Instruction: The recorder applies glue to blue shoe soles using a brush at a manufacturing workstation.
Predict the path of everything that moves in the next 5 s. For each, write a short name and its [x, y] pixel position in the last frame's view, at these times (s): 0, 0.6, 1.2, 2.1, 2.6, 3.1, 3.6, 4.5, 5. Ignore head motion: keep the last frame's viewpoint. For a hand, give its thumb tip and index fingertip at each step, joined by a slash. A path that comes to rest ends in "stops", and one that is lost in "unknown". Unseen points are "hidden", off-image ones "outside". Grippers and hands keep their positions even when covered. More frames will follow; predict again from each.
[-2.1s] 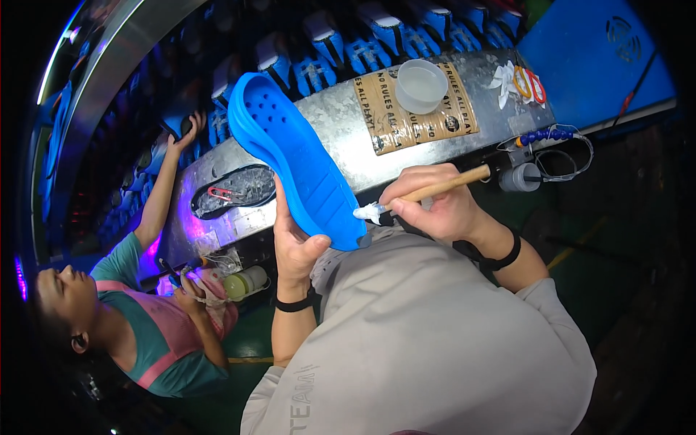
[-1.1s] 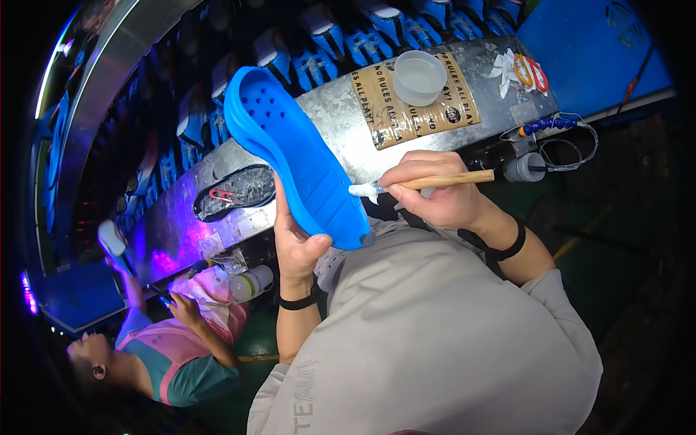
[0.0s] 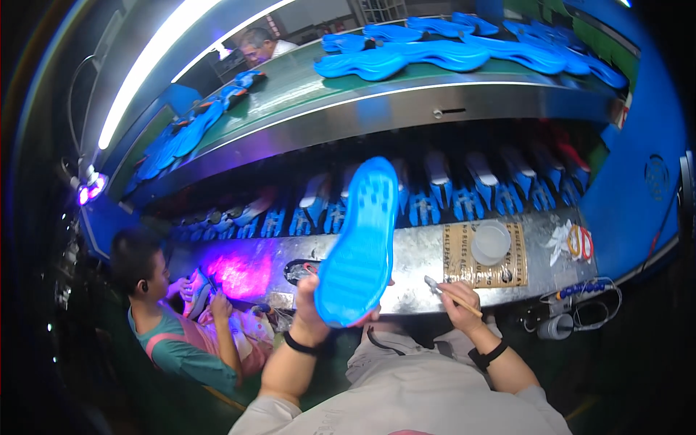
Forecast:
wooden-handled glue brush: [454, 297] [456, 302] [454, 304] [511, 230] [508, 257] [471, 282] [454, 280] [487, 289] [477, 292]
blue shoe sole: [359, 245] [366, 60] stops
blue shoe sole: hidden [182, 141] [185, 139] [436, 331] [430, 301] [398, 304] [387, 298] [323, 202] [300, 78]
left hand: [307, 269]/[373, 250] [223, 112]/[209, 111] [175, 156]/[173, 168] [420, 339]/[446, 319] [422, 312]/[426, 285] [387, 311]/[402, 289] [374, 307]/[392, 282] [299, 202]/[326, 174] [251, 89]/[248, 89]
right hand: [445, 294]/[443, 287] [443, 297]/[440, 290] [440, 299]/[437, 293] [506, 231]/[503, 236] [491, 260]/[487, 253] [448, 285]/[445, 281] [435, 282]/[430, 277] [472, 289]/[464, 283] [464, 294]/[459, 289]

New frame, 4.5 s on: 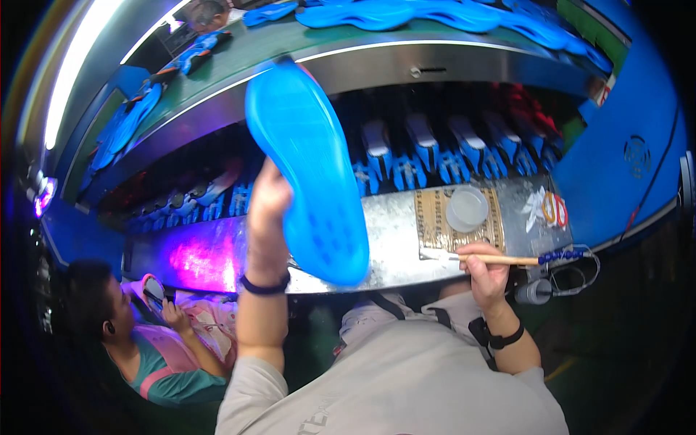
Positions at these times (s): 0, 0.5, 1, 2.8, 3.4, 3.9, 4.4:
wooden-handled glue brush: [484, 259] [469, 261] [455, 261] [474, 240] [441, 246] [445, 278] [453, 283]
blue shoe sole: [308, 174] [276, 31] stops
blue shoe sole: hidden [203, 39] [203, 31] [362, 259] [376, 260] [368, 254] [364, 250]
left hand: [286, 179]/[310, 141] [210, 51]/[207, 51] [217, 42]/[225, 29] [343, 288]/[369, 265] [375, 318]/[369, 261] [366, 310]/[363, 255] [369, 319]/[358, 252]
right hand: [469, 260]/[459, 253] [457, 263]/[450, 257] [438, 264]/[433, 260] [456, 240]/[453, 235] [420, 247]/[416, 240] [424, 279]/[418, 275] [427, 286]/[422, 280]

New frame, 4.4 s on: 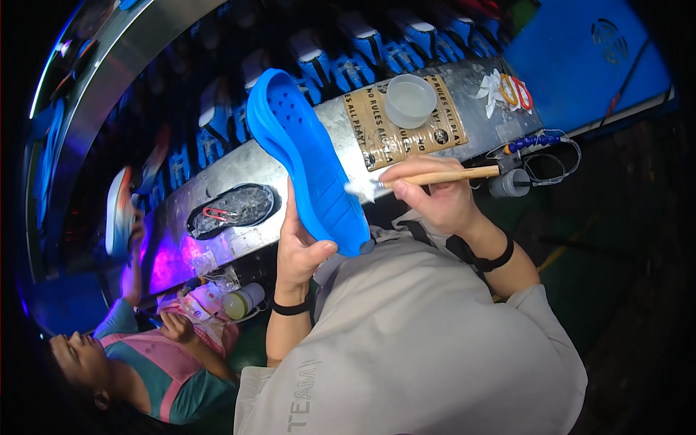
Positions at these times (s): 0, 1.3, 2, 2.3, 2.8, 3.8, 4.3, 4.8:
wooden-handled glue brush: [424, 179] [433, 171] [441, 172] [452, 121] [442, 85] [372, 145] [388, 178] [393, 175]
blue shoe sole: [310, 165] hidden outside stops
blue shoe sole: hidden [74, 61] [97, 48] [88, 76] [155, 127] [303, 179] [296, 173] [290, 166]
left hand: [335, 244]/[305, 170] [91, 18]/outside [95, 65]/[96, 61] [66, 84]/[68, 94] [163, 142]/[162, 125] [309, 242]/[313, 185] [298, 238]/[308, 181] [300, 244]/[302, 176]
right hand: [393, 189]/[386, 182] [417, 172]/[408, 169] [418, 172]/[411, 169] [429, 119]/[425, 116] [424, 89]/[424, 92] [347, 153]/[341, 146] [362, 185]/[356, 183] [364, 184]/[358, 179]

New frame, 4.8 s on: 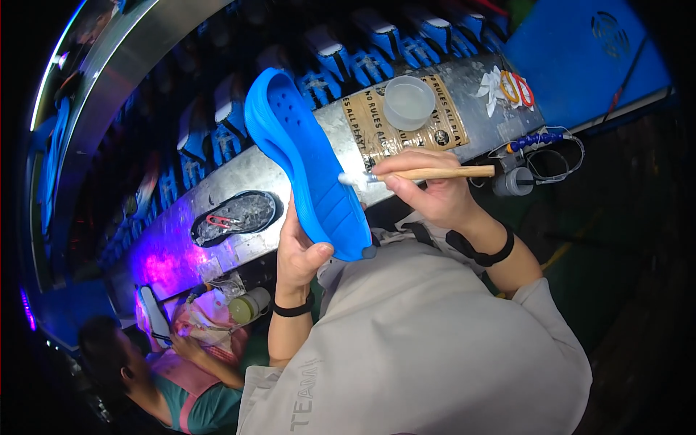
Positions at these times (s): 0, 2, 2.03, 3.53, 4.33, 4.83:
wooden-handled glue brush: [419, 174] [403, 175] [400, 176] [439, 92] [407, 164] [404, 170]
blue shoe sole: [310, 166] outside stops
blue shoe sole: hidden [55, 148] [49, 161] [321, 255] [337, 228] [327, 225]
left hand: [331, 245]/[322, 176] [49, 173]/[43, 193] [49, 185]/[45, 203] [243, 206]/[262, 193] [324, 249]/[330, 208] [316, 252]/[322, 207]
right hand: [390, 183]/[384, 178] [391, 175]/[386, 167] [389, 175]/[384, 167] [428, 97]/[430, 97] [381, 175]/[376, 171] [378, 181]/[373, 175]

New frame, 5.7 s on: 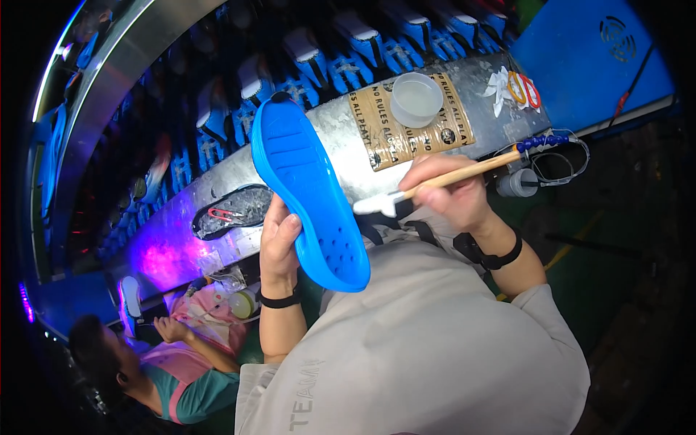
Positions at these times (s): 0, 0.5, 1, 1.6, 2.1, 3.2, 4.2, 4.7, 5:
wooden-handled glue brush: [438, 182] [439, 166] [446, 168] [431, 164] [460, 151] [439, 137] [416, 178] [419, 180] [424, 210]
blue shoe sole: [311, 194] [224, 124] outside stops
blue shoe sole: hidden hidden hidden [91, 39] hidden [316, 182] [322, 183] [307, 178] [293, 176]
left hand: [296, 216]/[302, 175] [175, 141]/[210, 92] [103, 36]/[99, 46] [97, 50]/[97, 37] unknown
right hand: [415, 193]/[406, 188] [425, 166]/[416, 160] [432, 167]/[425, 161] [410, 165]/[404, 159] [436, 150]/[432, 142] [416, 137]/[411, 130] [390, 183]/[384, 179] [393, 190]/[385, 184] [395, 220]/[389, 214]

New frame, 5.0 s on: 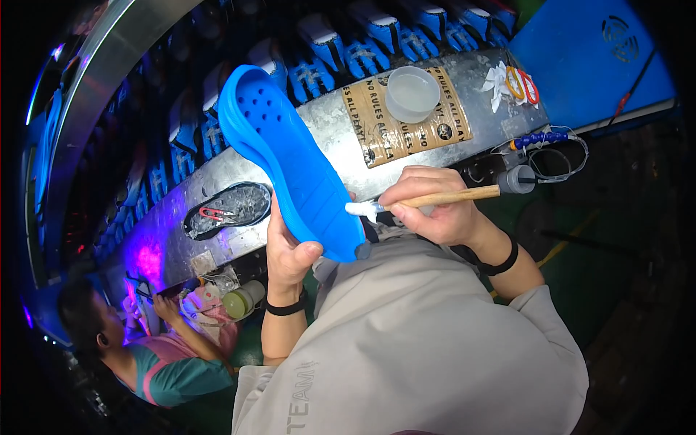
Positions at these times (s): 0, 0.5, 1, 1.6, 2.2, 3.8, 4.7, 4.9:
wooden-handled glue brush: [424, 200] [432, 187] [445, 163] [430, 176] [470, 134] [406, 155] [413, 204] [436, 173]
blue shoe sole: [294, 165] [292, 161] [274, 161] outside outside hidden hidden hidden
blue shoe sole: hidden hidden hidden hidden [39, 143] [330, 228] [292, 207] [254, 189]
left hand: [321, 246]/[310, 172] [326, 247]/[300, 168] [195, 245]/[276, 168] [42, 129]/[39, 133] [42, 207]/[42, 196] [317, 254]/[326, 208] [282, 234]/[287, 188] [242, 219]/[240, 166]
right hand: [395, 210]/[389, 204] [404, 196]/[397, 189] [429, 166]/[419, 161] [417, 175]/[409, 173] [430, 133]/[427, 127] [379, 159]/[371, 153] [384, 223]/[375, 219] [415, 182]/[401, 178]

